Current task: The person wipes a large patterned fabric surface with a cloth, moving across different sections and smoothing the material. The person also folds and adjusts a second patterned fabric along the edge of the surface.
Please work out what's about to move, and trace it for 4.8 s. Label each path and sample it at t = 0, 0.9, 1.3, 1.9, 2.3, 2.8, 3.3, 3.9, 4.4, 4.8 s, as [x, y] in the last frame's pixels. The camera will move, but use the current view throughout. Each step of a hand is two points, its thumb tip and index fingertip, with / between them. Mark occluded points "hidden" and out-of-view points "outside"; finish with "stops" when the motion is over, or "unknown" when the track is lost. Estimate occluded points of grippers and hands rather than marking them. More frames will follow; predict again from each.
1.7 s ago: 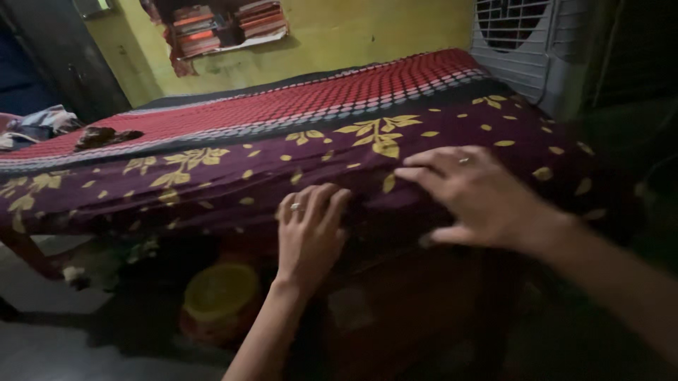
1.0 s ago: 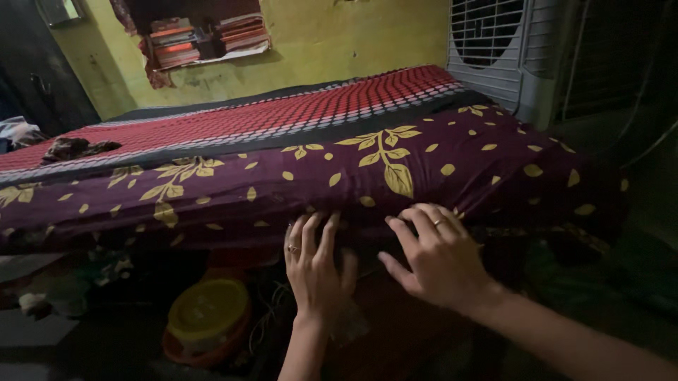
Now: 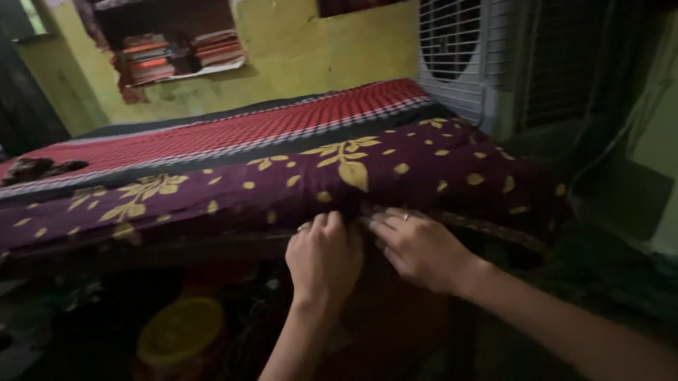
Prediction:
purple sheet with yellow leaves: [302, 190] [326, 173] [321, 186] [328, 185] [345, 179] [350, 169] [354, 171] [339, 177] [339, 174] [345, 178]
left hand: [353, 226]/[338, 229] [445, 180]/[441, 184] [455, 220]/[445, 230] [467, 217]/[475, 206] [475, 192]/[478, 186] [475, 183]/[477, 180] [476, 186]/[479, 177] [463, 195]/[454, 193] [470, 194]/[463, 188] [468, 188]/[484, 169]
right hand: [382, 243]/[371, 224] [480, 188]/[476, 181] [477, 224]/[474, 205] [525, 236]/[521, 221] [515, 209]/[510, 194] [501, 209]/[513, 195] [507, 173]/[515, 171] [531, 216]/[522, 201] [468, 202]/[460, 189] [498, 226]/[483, 209]

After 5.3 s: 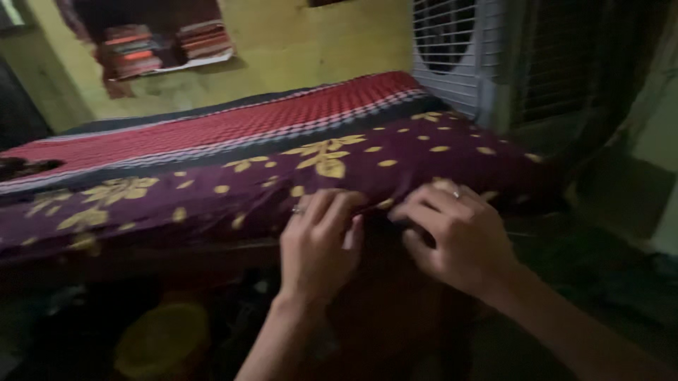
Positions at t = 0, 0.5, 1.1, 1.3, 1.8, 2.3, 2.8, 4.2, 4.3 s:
purple sheet with yellow leaves: [291, 190] [220, 216] [191, 238] [178, 233] [102, 235] [107, 243] [117, 234] [27, 260] [23, 257]
left hand: [358, 224]/[359, 211] [289, 270]/[274, 261] [162, 313]/[152, 259] [71, 312]/[68, 262] [10, 330]/[5, 299] [13, 330]/[5, 301] [45, 352]/[27, 306] outside outside
right hand: [410, 234]/[405, 221] [300, 279]/[297, 247] [170, 288]/[167, 243] [160, 286]/[166, 266] [64, 311]/[52, 285] [94, 313]/[108, 289] [60, 344]/[57, 320] outside outside

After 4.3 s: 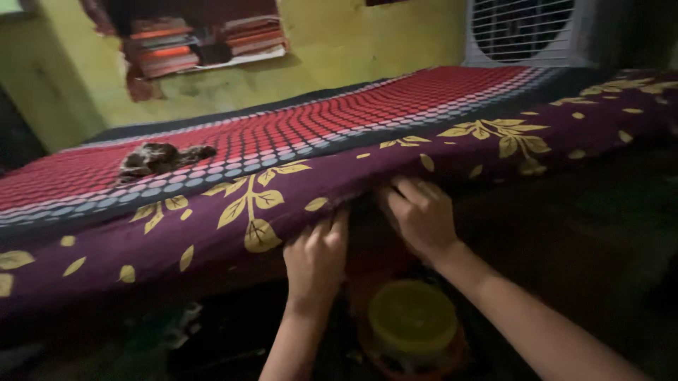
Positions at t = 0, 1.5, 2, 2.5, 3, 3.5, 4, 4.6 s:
small brown patterned cloth: [159, 159] [159, 159] [159, 159] [159, 159] [151, 183] [230, 148] [406, 116] [391, 122]
purple sheet with yellow leaves: [392, 166] [368, 183] [302, 223] stops
left hand: [334, 224]/[342, 203] [339, 248]/[331, 242] [313, 210]/[294, 179] [175, 191]/[152, 182] [179, 184]/[176, 180] [184, 153]/[187, 149] [218, 186]/[209, 181] [225, 196]/[219, 187]
right hand: [385, 195]/[381, 187] [330, 191]/[325, 158] [321, 189]/[322, 163] [223, 201]/[234, 183] [243, 179]/[245, 182] [229, 184]/[216, 162] [387, 138]/[390, 132] [385, 130]/[377, 114]

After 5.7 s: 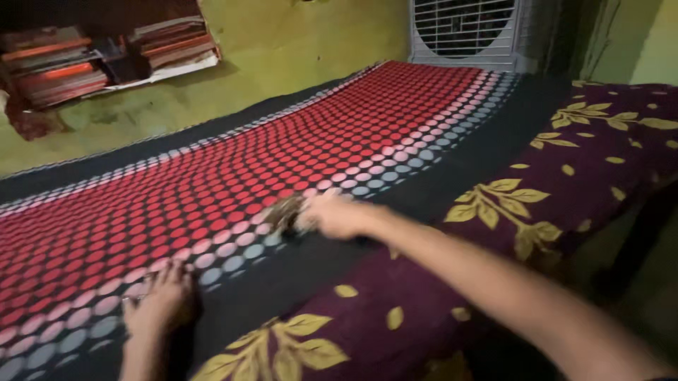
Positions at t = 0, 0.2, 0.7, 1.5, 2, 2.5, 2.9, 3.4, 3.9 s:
small brown patterned cloth: [288, 215] [431, 147] [401, 175] [521, 129] [474, 142] [516, 109] [560, 107] [455, 166] [493, 111]
left hand: [189, 277]/[176, 259] [189, 260]/[173, 243] [351, 211]/[335, 190] [359, 199]/[337, 191] [356, 201]/[332, 198] [359, 190]/[331, 189] [360, 184]/[341, 183] [390, 179]/[365, 167] [393, 178]/[367, 168]
right hand: [324, 226]/[310, 229] [458, 161]/[449, 152] [435, 203]/[402, 198] [547, 143]/[530, 147] [489, 169]/[471, 165] [520, 132]/[504, 134] [574, 117]/[574, 125] [482, 180]/[466, 179] [506, 140]/[498, 150]

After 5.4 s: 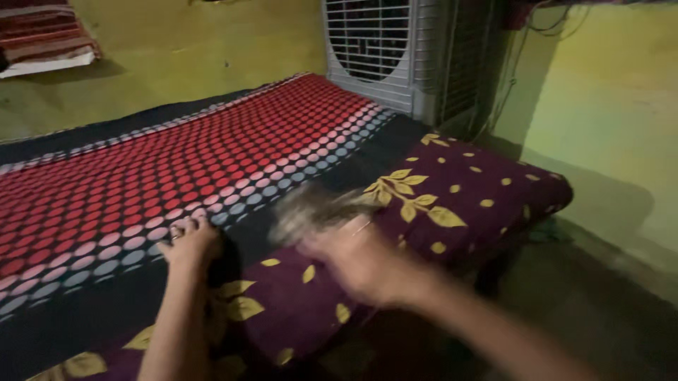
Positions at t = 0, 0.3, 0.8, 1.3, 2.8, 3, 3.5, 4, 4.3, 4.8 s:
small brown patterned cloth: [312, 214] [462, 152] [238, 197] [305, 123] [331, 114] [143, 161] [304, 133] [137, 203] [298, 122] [216, 154]
left hand: [217, 228]/[199, 214] [209, 231]/[196, 218] [216, 228]/[205, 212] [209, 223]/[194, 214] [209, 220]/[191, 208] [213, 221]/[196, 208] [207, 221]/[189, 211] [202, 227]/[196, 213] [168, 209]/[146, 199] [161, 205]/[141, 197]
right hand: [333, 253]/[312, 251] [478, 189]/[468, 183] [272, 218]/[245, 213] [302, 138]/[295, 138] [295, 147]/[293, 137] [179, 193]/[159, 186] [306, 142]/[310, 138] [207, 199]/[196, 190] [288, 136]/[285, 125] [254, 165]/[261, 153]

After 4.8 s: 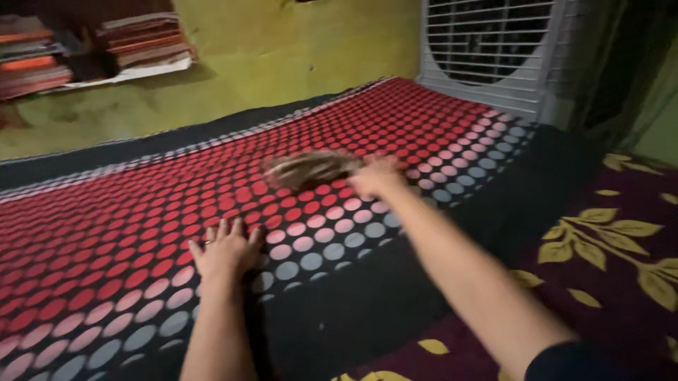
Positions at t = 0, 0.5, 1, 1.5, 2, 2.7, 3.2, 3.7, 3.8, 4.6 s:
small brown patterned cloth: [312, 169] [490, 141] outside [644, 237] [645, 331] [332, 266] [171, 316] outside outside hidden
left hand: [257, 229]/[235, 217] [259, 236]/[254, 233] [368, 252]/[373, 231] [440, 247]/[429, 220] [400, 260]/[393, 234] [338, 334]/[292, 272] [187, 309]/[178, 273] outside outside unknown
right hand: [354, 184]/[361, 170] [398, 183]/[392, 137] outside outside [606, 270]/[579, 253] [333, 290]/[312, 287] [210, 246]/[209, 255] [182, 266]/[204, 254] [163, 301]/[182, 272] outside

